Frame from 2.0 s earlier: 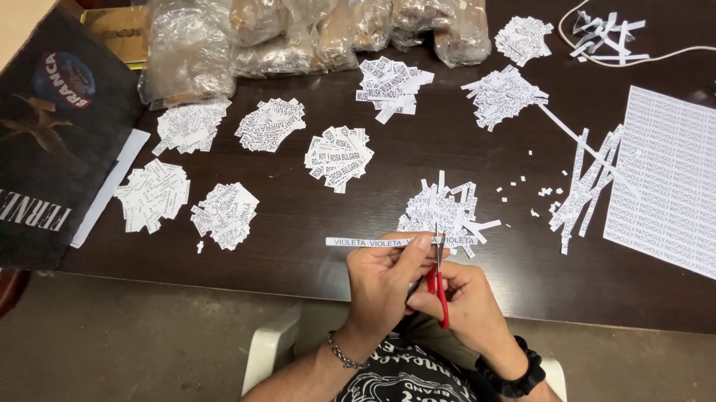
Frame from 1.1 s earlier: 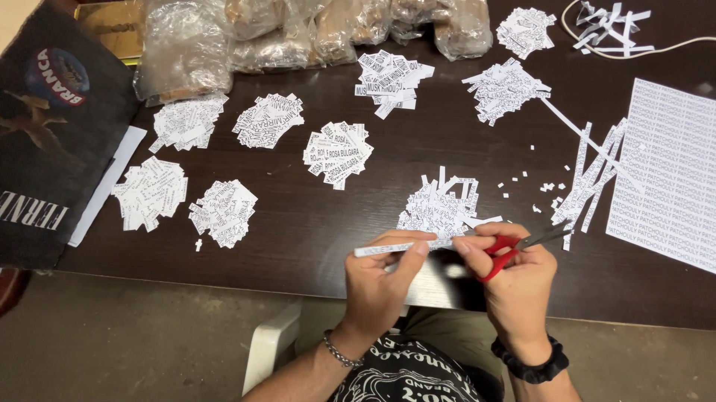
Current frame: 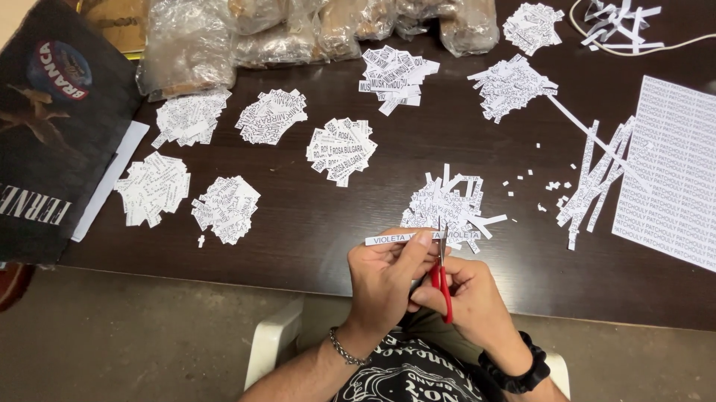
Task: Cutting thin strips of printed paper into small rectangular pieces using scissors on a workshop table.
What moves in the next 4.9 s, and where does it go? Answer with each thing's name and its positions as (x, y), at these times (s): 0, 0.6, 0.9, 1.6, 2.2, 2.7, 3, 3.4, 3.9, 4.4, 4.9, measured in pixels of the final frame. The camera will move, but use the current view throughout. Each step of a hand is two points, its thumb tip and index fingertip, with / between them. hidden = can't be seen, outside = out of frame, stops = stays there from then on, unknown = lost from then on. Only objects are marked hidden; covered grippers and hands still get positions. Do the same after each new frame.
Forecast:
red-handled scissors: (441, 271) (504, 243) (520, 241) (442, 271) (481, 275) (694, 313) (709, 331) outside outside outside outside
short printed paper strip: (416, 237) (418, 248) (431, 238) (431, 236) hidden hidden hidden hidden hidden hidden hidden
long printed paper strip: (583, 182) (583, 182) (583, 182) (583, 182) (583, 182) (583, 182) (583, 182) (583, 182) (583, 182) (583, 182) (580, 198)
left hand: (427, 234)/(439, 252) (435, 244)/(446, 242) (416, 240)/(428, 234) (426, 239)/(436, 241) (423, 228)/(429, 234) (530, 263)/(509, 253) (555, 238)/(574, 249) (573, 209)/(586, 216) (585, 130)/(597, 145) (598, 109)/(601, 129) (588, 134)/(595, 136)
right hand: (410, 291)/(409, 291) (449, 243)/(460, 234) (465, 239)/(479, 222) (413, 294)/(415, 295) (453, 298)/(445, 295) (686, 329)/(619, 305) (698, 329)/(630, 316) outside/(657, 314) (666, 301)/(643, 304) (673, 307)/(651, 299) (690, 311)/(658, 299)

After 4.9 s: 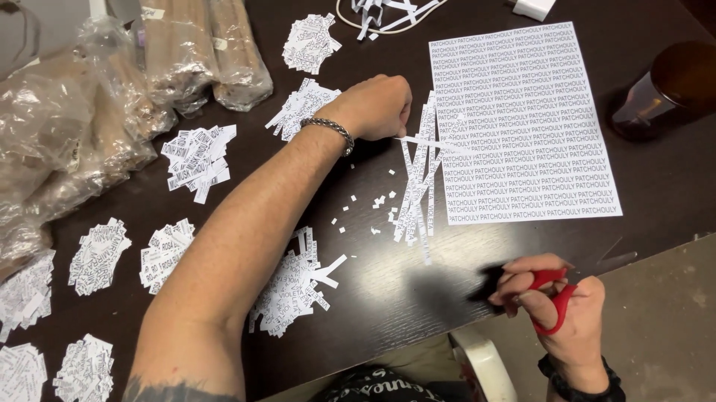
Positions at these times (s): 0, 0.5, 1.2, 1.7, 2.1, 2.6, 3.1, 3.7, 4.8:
red-handled scissors: (571, 280) (570, 275) (569, 278) (566, 255) (419, 244) (382, 266) (304, 316) (292, 317) (295, 297)
long printed paper strip: (414, 199) (400, 196) (406, 203) (384, 117) (341, 238) (293, 277) (258, 332) (267, 331) (265, 322)
long printed paper strip: (416, 141) (414, 147) (408, 204) stops
left hand: (395, 131)/(397, 134) (383, 123)/(392, 110) (401, 149)/(394, 146) (361, 101)/(341, 61) (318, 249)/(273, 181) (198, 309)/(154, 273) (211, 369)/(218, 372) (231, 366)/(248, 362) (236, 350)/(251, 349)
right hand: (524, 292)/(508, 279) (521, 284)/(504, 283) (522, 284)/(506, 282) (498, 256)/(499, 246) (358, 254)/(373, 222) (321, 271)/(342, 259) (253, 336)/(267, 291) (239, 343)/(255, 300) (243, 328)/(261, 278)

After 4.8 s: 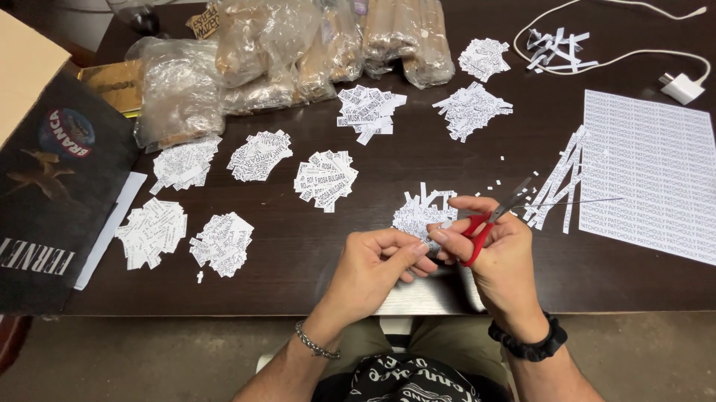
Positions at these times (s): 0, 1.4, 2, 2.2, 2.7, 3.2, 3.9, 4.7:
red-handled scissors: (490, 221) (494, 215) (484, 256) (469, 271) (476, 267) (528, 243) (446, 276) (502, 232)
long printed paper strip: (434, 241) (435, 235) (412, 232) (425, 236) (439, 242) (431, 240) (445, 245) (439, 242)
left hand: (425, 247)/(430, 254) (426, 247)/(431, 251) (404, 240)/(409, 250) (413, 244)/(415, 257) (428, 248)/(428, 261) (429, 238)/(431, 251) (430, 252)/(431, 265) (426, 248)/(432, 256)
right hand: (434, 233)/(452, 202) (438, 222)/(457, 200) (458, 282)/(451, 266) (446, 313)/(438, 285) (450, 298)/(445, 282) (492, 256)/(484, 253) (422, 307)/(422, 295) (451, 239)/(458, 223)

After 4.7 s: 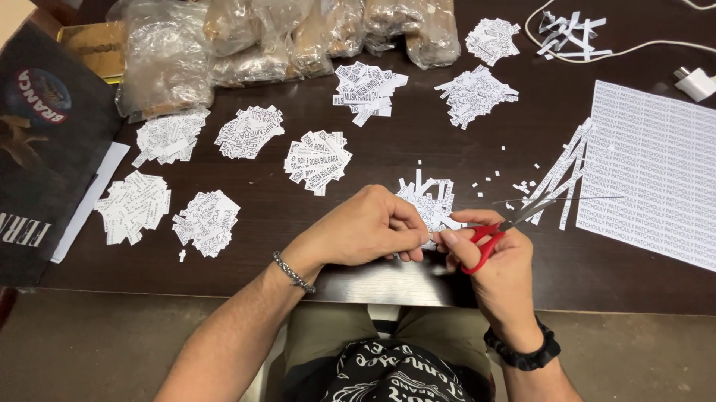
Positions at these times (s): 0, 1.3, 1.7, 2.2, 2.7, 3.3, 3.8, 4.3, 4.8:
red-handled scissors: (500, 229) (437, 266) (438, 264) (494, 230) (497, 224) (428, 265) (439, 264) (463, 279) (482, 271)
long printed paper strip: (433, 237) (422, 230) (425, 231) (427, 234) (430, 235) (423, 228) (410, 233) (410, 278) (417, 272)
left hand: (420, 242)/(425, 251) (414, 237)/(414, 249) (413, 238)/(416, 249) (412, 240)/(419, 246) (406, 241)/(415, 245) (415, 234)/(414, 244) (408, 229)/(406, 238) (408, 280)/(403, 298) (400, 270)/(401, 286)
right hand: (446, 234)/(455, 217) (409, 298)/(410, 280) (410, 288)/(410, 280) (437, 241)/(452, 213) (444, 230)/(463, 207) (401, 293)/(403, 281) (408, 288)/(406, 279) (419, 285)/(428, 258) (437, 274)/(448, 253)

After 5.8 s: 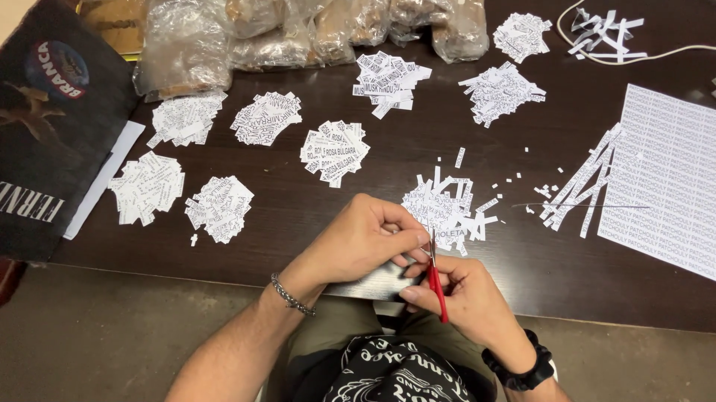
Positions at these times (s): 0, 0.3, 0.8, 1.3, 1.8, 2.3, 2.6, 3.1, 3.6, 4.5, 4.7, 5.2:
red-handled scissors: (433, 270) (454, 259) (491, 243) (529, 234) (548, 228) (517, 258) (504, 257) (473, 271) (474, 253) (680, 297) (687, 299) (687, 302)
long printed paper strip: (437, 233) (427, 235) (437, 237) (466, 227) (479, 209) (458, 237) (449, 243) (455, 237) hidden hidden hidden hidden
long printed paper strip: (585, 205) (585, 205) (585, 205) (585, 205) (585, 205) (585, 205) (585, 205) (585, 205) (585, 205) (585, 205) (622, 175) (609, 182)
left hand: (429, 237)/(427, 248) (427, 235)/(431, 244) (428, 243)/(439, 243) (425, 235)/(426, 233) (430, 202)/(427, 187) (452, 235)/(456, 240) (447, 231)/(448, 233) (440, 242)/(446, 239) (440, 226)/(452, 226) (511, 195)/(530, 198) (544, 183)/(559, 182) (594, 199)/(588, 195)
right hand: (402, 294)/(398, 275) (419, 276)/(424, 260) (440, 245)/(463, 210) (477, 231)/(491, 217) (492, 218)/(511, 209) (467, 243)/(488, 234) (451, 252)/(465, 239) (450, 308)/(448, 285) (447, 277)/(450, 276) (643, 295)/(615, 275) (651, 295)/(614, 281) (645, 293)/(615, 279)

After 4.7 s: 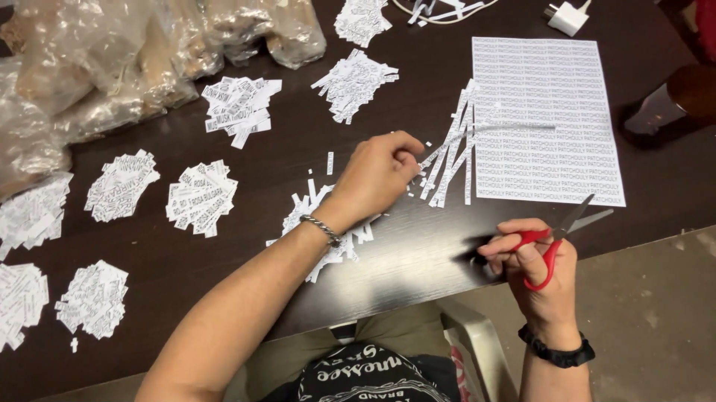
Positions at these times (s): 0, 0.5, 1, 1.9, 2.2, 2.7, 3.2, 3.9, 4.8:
red-handled scissors: (555, 237) (554, 240) (575, 252) (525, 296) (498, 305) (492, 298) (439, 246) (365, 239) (366, 228)
long printed paper strip: (483, 130) (475, 139) (472, 153) stops
long printed paper strip: hidden hidden hidden (474, 225) (479, 238) (461, 263) (413, 228) (333, 229) (264, 251)
long printed paper strip: hidden hidden hidden (502, 242) (507, 257) (478, 277) (474, 262) stops
left hand: (408, 164)/(423, 157) (458, 164)/(452, 161) (453, 178)/(452, 175) (459, 303)/(470, 294) (456, 310)/(461, 306) (431, 338)/(436, 330) (335, 302)/(324, 274) (292, 279)/(302, 305) (279, 247)/(295, 251)
right hand: (523, 244)/(498, 237) (516, 245)/(496, 235) (544, 266)/(516, 242) (485, 302)/(479, 294) (459, 312)/(457, 301) (445, 299)/(446, 291) (387, 245)/(405, 241) (312, 246)/(330, 248) (312, 234)/(325, 225)

